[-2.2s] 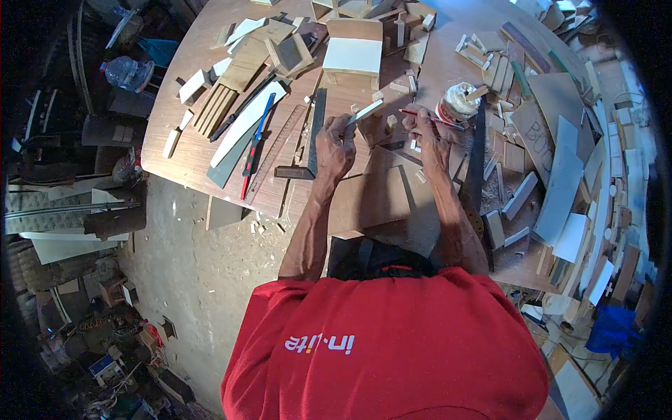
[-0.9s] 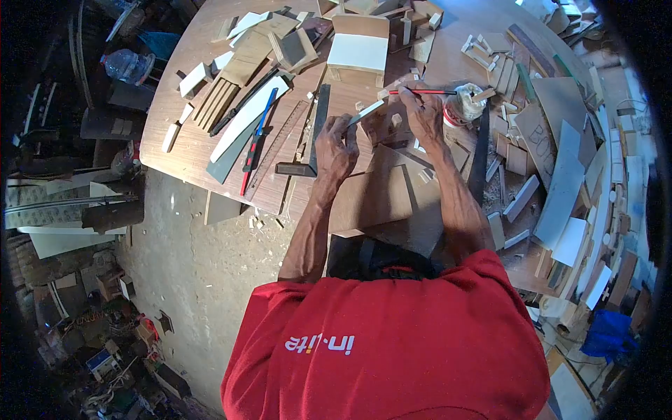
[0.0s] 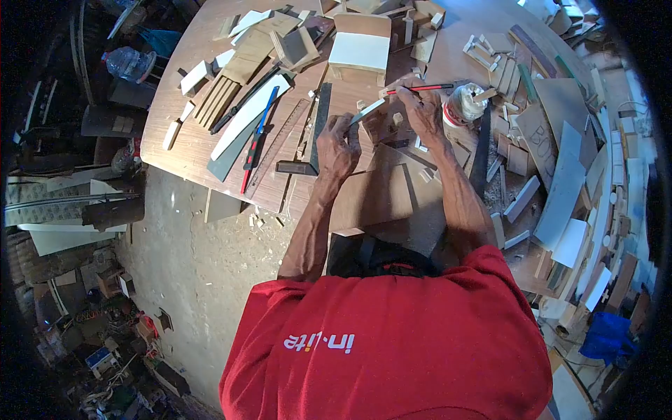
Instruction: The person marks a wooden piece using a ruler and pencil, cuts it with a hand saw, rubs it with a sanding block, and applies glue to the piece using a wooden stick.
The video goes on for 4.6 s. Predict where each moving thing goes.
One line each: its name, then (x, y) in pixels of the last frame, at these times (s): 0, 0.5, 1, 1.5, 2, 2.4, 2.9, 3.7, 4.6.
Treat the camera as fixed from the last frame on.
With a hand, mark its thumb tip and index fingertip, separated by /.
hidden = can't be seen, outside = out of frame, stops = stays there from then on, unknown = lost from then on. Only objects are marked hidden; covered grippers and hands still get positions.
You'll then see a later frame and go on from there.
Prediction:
red and black pencil: (420, 88) (417, 87) (406, 87) (400, 92) (400, 92) (398, 92) (398, 92) (425, 94) (412, 175)
small wooden strip with white edge: (366, 109) (366, 109) (363, 111) (362, 112) (363, 112) (362, 111) (362, 111) (362, 116) (375, 184)
left hand: (353, 124)/(353, 118) (354, 124)/(353, 119) (352, 124)/(351, 118) (352, 124)/(351, 117) (351, 125)/(351, 117) (352, 124)/(351, 117) (351, 124)/(351, 116) (347, 131)/(347, 123) (363, 192)/(367, 183)
right hand: (401, 90)/(398, 87) (398, 91)/(395, 88) (386, 96)/(383, 94) (381, 102)/(381, 98) (384, 99)/(382, 98) (380, 103)/(379, 97) (380, 102)/(380, 99) (402, 96)/(397, 94) (394, 181)/(395, 176)

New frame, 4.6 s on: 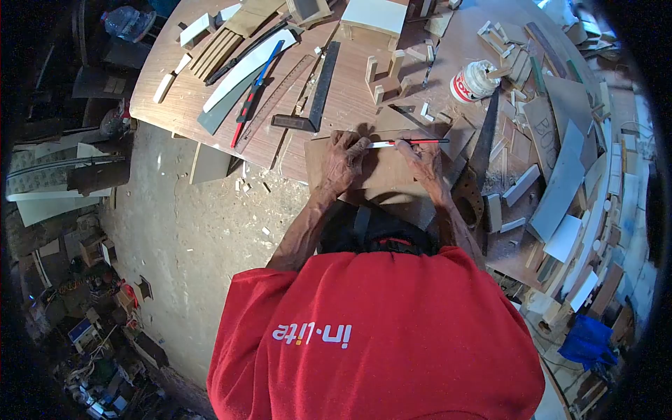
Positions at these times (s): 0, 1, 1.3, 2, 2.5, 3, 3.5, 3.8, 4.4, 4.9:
red and black pencil: (418, 141) (437, 128) (441, 109) (436, 95) (440, 102) (431, 95) (438, 118) (447, 142) (448, 191) (409, 188)
small wooden strip with white edge: (378, 145) (392, 120) (397, 103) (396, 93) (400, 98) (393, 94) (400, 118) (413, 131) (409, 158) (404, 154)
left hand: (364, 152)/(370, 143) (378, 126)/(347, 101) (385, 109)/(364, 102) (387, 107)/(363, 98) (383, 121)/(363, 106) (376, 124)/(359, 109) (387, 126)/(373, 102) (390, 148)/(401, 130) (391, 165)/(399, 152) (383, 166)/(392, 151)
right hand: (399, 143)/(400, 139) (419, 116)/(418, 110) (421, 97)/(422, 92) (419, 83)/(419, 77) (425, 89)/(425, 84) (417, 85)/(416, 80) (423, 106)/(422, 99) (438, 126)/(432, 121) (437, 171)/(438, 161) (397, 178)/(407, 164)

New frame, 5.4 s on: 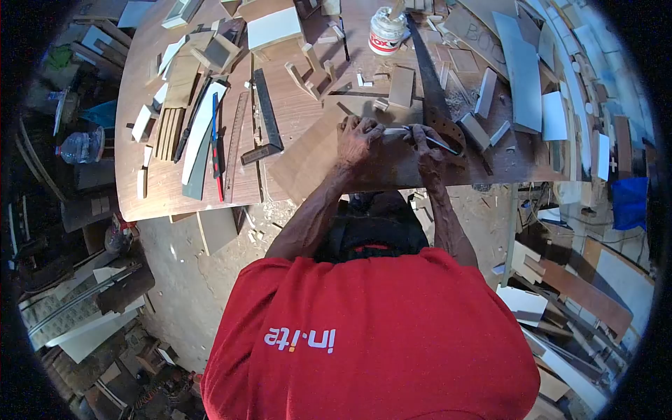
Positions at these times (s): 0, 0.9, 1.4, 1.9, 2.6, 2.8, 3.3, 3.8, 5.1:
red and black pencil: (433, 140) (434, 136) (434, 135) (439, 136) (457, 159) (375, 157) (276, 154) (282, 163) (375, 170)
small wooden strip with white edge: (392, 131) (397, 130) (397, 131) (398, 131) (373, 122) (288, 135) (242, 169) (239, 171) (288, 107)
metal try square: (270, 121) (270, 121) (270, 121) (270, 121) (270, 121) (270, 121) (265, 115) (260, 120) (292, 124)
left hand: (379, 142)/(383, 130) (385, 137)/(391, 128) (386, 137)/(390, 129) (383, 138)/(393, 128) (360, 148)/(355, 131) (291, 151)/(287, 146) (246, 182)/(240, 176) (247, 180)/(251, 182) (287, 120)/(299, 131)
right hand: (417, 128)/(412, 127) (418, 131)/(412, 129) (418, 130)/(413, 127) (420, 132)/(414, 130) (447, 133)/(441, 132) (350, 144)/(350, 139) (270, 145)/(271, 144) (271, 152)/(272, 149) (345, 156)/(347, 147)

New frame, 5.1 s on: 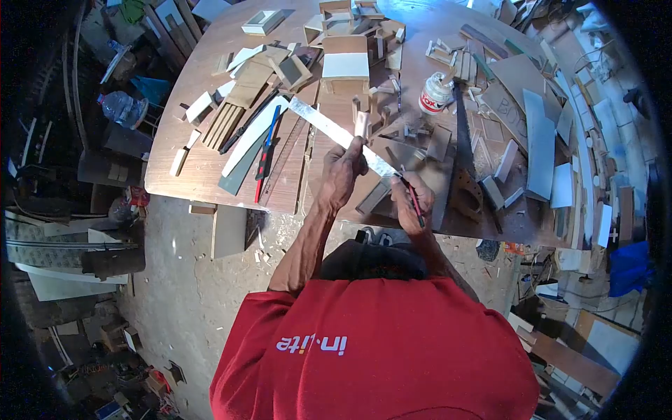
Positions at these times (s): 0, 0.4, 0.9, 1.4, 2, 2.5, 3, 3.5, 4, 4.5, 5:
red and black pencil: (414, 199) (435, 189) (464, 197) (466, 204) (458, 194) (467, 188) (462, 190) (471, 194) (467, 199) (466, 203) (462, 206)
small wooden strip with white edge: (360, 129) (394, 133) (428, 143) (434, 149) (430, 148) (433, 146) (427, 145) (436, 145) (431, 150) (432, 154) (422, 156)
metal try square: (356, 146) (372, 140) (399, 147) (401, 152) (397, 152) (396, 150) (394, 153) (409, 152) (409, 158) (408, 162) (408, 167)
left hand: (357, 139)/(362, 151) (388, 155)/(394, 154) (419, 172)/(426, 157) (422, 171)/(434, 168) (420, 171)/(428, 164) (419, 177)/(425, 166) (417, 164)/(423, 171) (429, 166)/(441, 166) (424, 170)/(432, 168) (424, 173)/(431, 178) (408, 178)/(420, 177)
right hand: (392, 182)/(395, 176) (413, 164)/(417, 163) (445, 171)/(443, 169) (447, 174)/(448, 170) (439, 171)/(442, 168) (447, 165)/(446, 164) (442, 170)/(441, 167) (454, 170)/(455, 166) (449, 177)/(453, 175) (447, 182)/(452, 178) (444, 186)/(449, 181)

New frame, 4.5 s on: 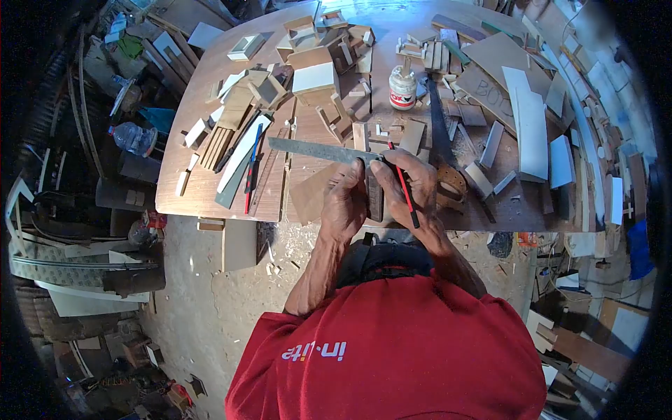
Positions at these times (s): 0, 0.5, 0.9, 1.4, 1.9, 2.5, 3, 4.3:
red and black pencil: (403, 185) (399, 188) (404, 185) (409, 181) (417, 175) (400, 180) (409, 190) (425, 207)
small wooden strip with white edge: (360, 142) (357, 147) (362, 145) (365, 142) (366, 138) (358, 143) (353, 146) (384, 168)
left hand: (354, 162)/(364, 165) (346, 170)/(359, 168) (352, 166)/(364, 166) (355, 162)/(361, 174) (361, 169)/(360, 176) (351, 167)/(361, 168) (337, 162)/(348, 165) (371, 178)/(374, 179)
right hand: (376, 166)/(384, 162) (372, 170)/(381, 165) (377, 167)/(383, 165) (378, 160)/(387, 160) (381, 156)/(390, 158) (370, 165)/(381, 165) (379, 163)/(381, 167) (400, 195)/(399, 192)

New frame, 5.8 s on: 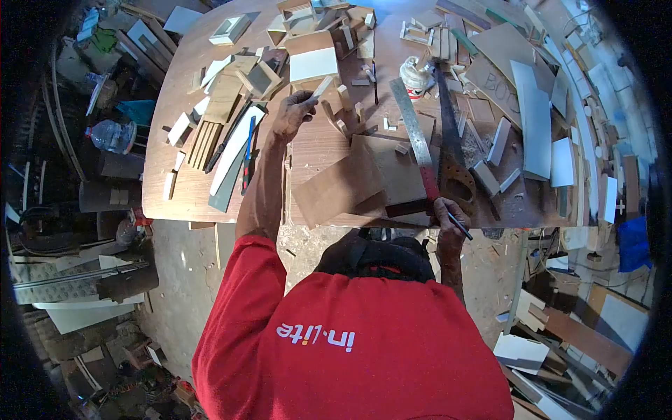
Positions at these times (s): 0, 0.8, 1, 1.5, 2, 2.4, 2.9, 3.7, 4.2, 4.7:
red and black pencil: (456, 222) (456, 221) (456, 221) (455, 218) (456, 218) (454, 217) (452, 217) (449, 218) (431, 198) (413, 164)
small wooden strip with white edge: (320, 89) (326, 93) (325, 92) (322, 97) (325, 97) (326, 96) (326, 96) (326, 96) (327, 122) (369, 127)
metal try square: (420, 150) (420, 151) (420, 151) (417, 149) (418, 151) (417, 152) (414, 153) (411, 153) (368, 142) (328, 123)
left hand: (317, 99)/(319, 96) (320, 102)/(320, 94) (317, 102)/(316, 94) (313, 107)/(310, 100) (318, 106)/(314, 98) (318, 107)/(315, 96) (318, 105)/(314, 96) (317, 107)/(314, 97) (327, 129)/(329, 122) (356, 156)/(361, 144)

